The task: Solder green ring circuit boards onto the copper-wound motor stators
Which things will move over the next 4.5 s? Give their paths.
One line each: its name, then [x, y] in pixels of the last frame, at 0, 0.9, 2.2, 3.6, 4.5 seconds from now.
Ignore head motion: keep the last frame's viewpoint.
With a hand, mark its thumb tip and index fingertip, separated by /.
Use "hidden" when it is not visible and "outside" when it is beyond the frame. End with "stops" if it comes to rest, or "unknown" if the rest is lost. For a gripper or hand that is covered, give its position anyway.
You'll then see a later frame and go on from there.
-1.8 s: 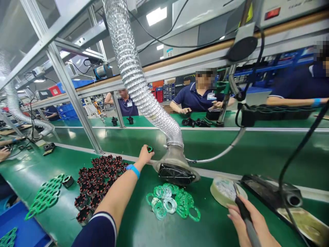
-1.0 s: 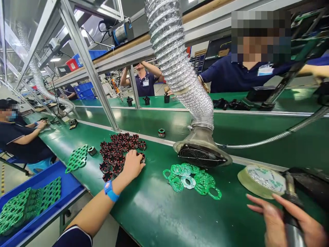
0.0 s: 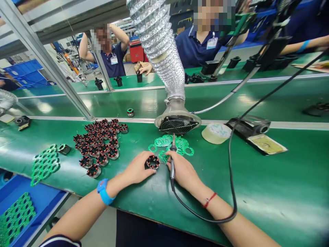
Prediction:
soldering iron: [173, 161] [223, 196] [220, 195] [191, 180] [182, 185]
copper-wound stator: [152, 163] [165, 165] [166, 166] [167, 175] [169, 175]
green ring circuit board: hidden [179, 165] [179, 165] [176, 179] [174, 184]
left hand: [154, 171]/[156, 156] [167, 173]/[170, 160] [168, 172]/[171, 160] [168, 185]/[172, 168] [162, 177]/[161, 174]
right hand: [171, 163]/[166, 156] [205, 184]/[201, 184] [204, 184]/[201, 182] [177, 175]/[178, 162] [170, 184]/[173, 170]

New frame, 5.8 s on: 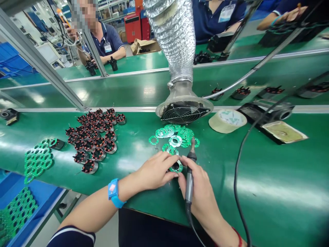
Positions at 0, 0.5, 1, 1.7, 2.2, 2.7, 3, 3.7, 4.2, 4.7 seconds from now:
soldering iron: [190, 175] [191, 181] [193, 182] [199, 175] [184, 168] [182, 178] [196, 181] [212, 185] [181, 174] [190, 170]
left hand: [180, 175]/[181, 161] [169, 173]/[181, 169] [173, 175]/[182, 163] [174, 173]/[177, 158] [161, 163]/[162, 166] [167, 162]/[165, 165] [159, 160]/[160, 163] [159, 161]/[159, 163] [160, 160]/[158, 162] [159, 161]/[162, 164]
right hand: [180, 173]/[181, 158] [180, 174]/[183, 160] [180, 176]/[184, 162] [185, 171]/[185, 156] [171, 167]/[173, 154] [174, 173]/[168, 160] [183, 171]/[182, 157] [198, 180]/[192, 173] [174, 171]/[167, 155] [175, 168]/[178, 153]

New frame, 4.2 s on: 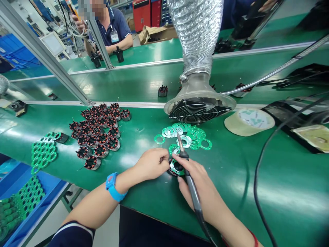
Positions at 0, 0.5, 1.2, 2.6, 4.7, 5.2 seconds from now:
soldering iron: [189, 180] [200, 176] [205, 187] [201, 185] hidden hidden
handful of copper-wound stators: hidden [165, 91] [165, 91] [165, 91] [157, 89] [148, 92]
left hand: [166, 162]/[163, 164] [165, 163]/[167, 167] [169, 163]/[168, 165] [167, 165]/[166, 166] [161, 95]/[158, 91] [148, 95]/[149, 91]
right hand: [181, 175]/[174, 157] [182, 172]/[187, 156] [190, 177]/[188, 163] [184, 174]/[183, 158] unknown

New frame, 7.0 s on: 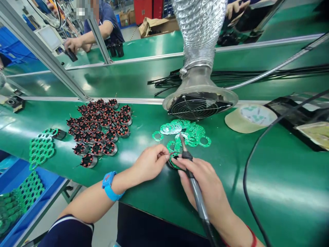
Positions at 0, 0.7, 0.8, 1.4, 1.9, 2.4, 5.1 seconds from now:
soldering iron: [194, 184] [228, 189] [228, 189] [218, 180] [203, 171] [195, 174] hidden
copper-wound stator: [175, 163] [177, 163] [176, 163] [178, 162] [178, 162] [179, 163] [132, 93]
green ring circuit board: [176, 161] [177, 161] [177, 161] [178, 161] [179, 161] [180, 161] [132, 90]
left hand: [167, 157]/[168, 161] [165, 157]/[165, 161] [166, 157]/[165, 161] [166, 156]/[167, 161] [180, 172]/[179, 153] [173, 167]/[180, 153] [129, 143]/[124, 138]
right hand: [181, 171]/[175, 160] [212, 179]/[202, 170] [211, 178]/[202, 170] [198, 163]/[200, 148] [183, 162]/[189, 148] [176, 169]/[183, 151] unknown

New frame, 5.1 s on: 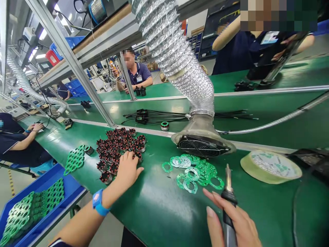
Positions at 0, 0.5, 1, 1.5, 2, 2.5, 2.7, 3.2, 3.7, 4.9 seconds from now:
soldering iron: hidden [199, 206] [196, 202] [202, 205] outside outside outside outside outside [200, 227]
copper-wound stator: [134, 159] [156, 188] [155, 181] [167, 194] [172, 191] [175, 190] [175, 191] [175, 192] [174, 191] [171, 199]
green ring circuit board: hidden hidden [185, 189] [188, 192] [188, 192] [188, 192] [188, 192] [188, 192] [188, 192] [188, 214]
left hand: [141, 167]/[137, 161] [156, 194]/[157, 192] [159, 192]/[156, 177] [165, 200]/[174, 190] [176, 204]/[180, 185] [176, 200]/[183, 186] [175, 198]/[183, 185] [175, 198]/[183, 185] [176, 202]/[181, 185] [162, 192]/[177, 193]

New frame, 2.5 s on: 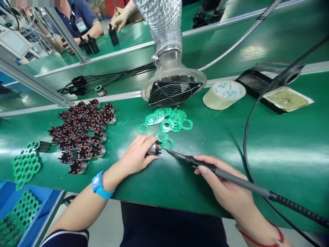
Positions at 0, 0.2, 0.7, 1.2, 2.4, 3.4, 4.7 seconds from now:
soldering iron: [218, 173] [217, 174] [216, 184] [212, 181] [182, 169] [170, 159] [176, 158]
copper-wound stator: [154, 148] [154, 149] [155, 150] [154, 149] [153, 158] [157, 151] [158, 151]
green ring circuit board: [168, 144] [168, 144] [168, 144] [168, 144] [169, 163] [159, 148] [160, 148]
left hand: [158, 156]/[161, 141] [156, 155]/[161, 140] [156, 155]/[161, 140] [158, 157]/[159, 141] [143, 155]/[157, 150] [164, 158]/[163, 144] [159, 152]/[162, 140]
right hand: [198, 165]/[194, 160] [197, 165]/[193, 161] [197, 174]/[191, 167] [192, 166]/[187, 153] [163, 167]/[167, 151] [165, 155]/[157, 140] [165, 154]/[165, 142]

